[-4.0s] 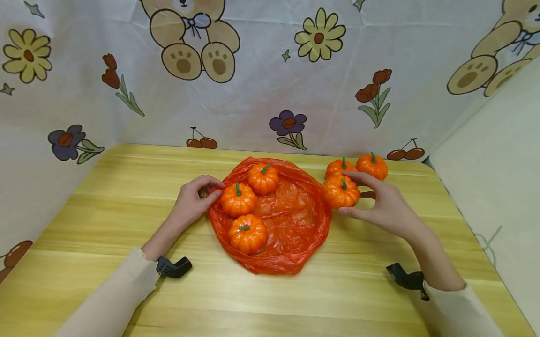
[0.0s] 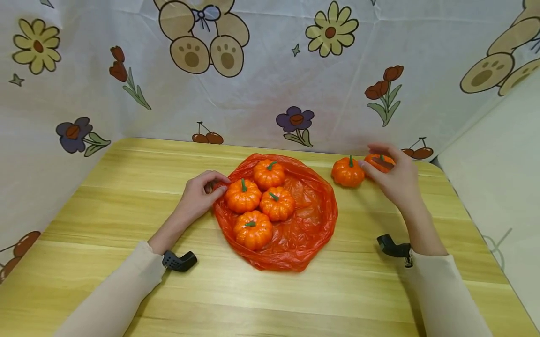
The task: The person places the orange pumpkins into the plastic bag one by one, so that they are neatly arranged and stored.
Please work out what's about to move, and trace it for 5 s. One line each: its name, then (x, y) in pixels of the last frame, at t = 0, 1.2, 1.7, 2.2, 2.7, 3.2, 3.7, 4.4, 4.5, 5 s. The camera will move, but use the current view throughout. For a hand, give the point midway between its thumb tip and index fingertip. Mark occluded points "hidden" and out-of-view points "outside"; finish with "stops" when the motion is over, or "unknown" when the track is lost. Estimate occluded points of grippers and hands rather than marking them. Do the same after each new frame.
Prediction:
small orange pumpkin: (379, 166) (379, 166) (378, 168) (378, 169) (381, 158) (365, 154) (330, 166) (310, 182) (309, 185) (306, 187)
right hand: (369, 154) (382, 162) (386, 165) (385, 166) (390, 155) (372, 151) (336, 165) (314, 181) (313, 183) (316, 187)

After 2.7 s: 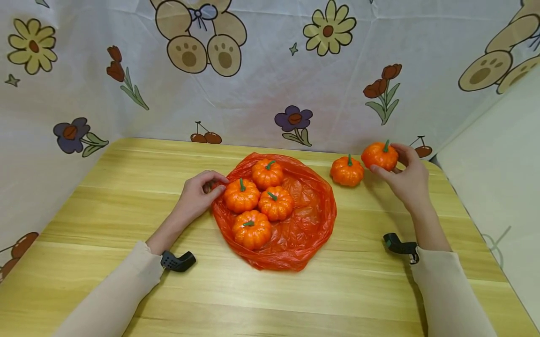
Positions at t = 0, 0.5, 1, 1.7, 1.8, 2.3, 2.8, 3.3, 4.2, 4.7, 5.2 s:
small orange pumpkin: (380, 157) (363, 153) (329, 165) (309, 181) (307, 185) (304, 186) (300, 184) stops
right hand: (388, 154) (370, 150) (334, 164) (312, 180) (311, 183) (315, 186) (314, 185) (317, 181) (366, 155) (361, 164) (353, 172)

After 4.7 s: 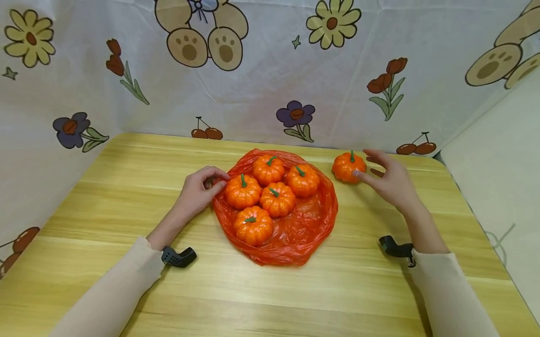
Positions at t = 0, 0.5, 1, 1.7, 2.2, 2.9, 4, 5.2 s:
small orange pumpkin: (348, 168) (348, 169) (347, 170) (348, 175) (351, 179) (328, 198) (304, 223) (305, 224)
right hand: (364, 161) (355, 169) (356, 170) (354, 175) (356, 180) (333, 199) (309, 225) (361, 183)

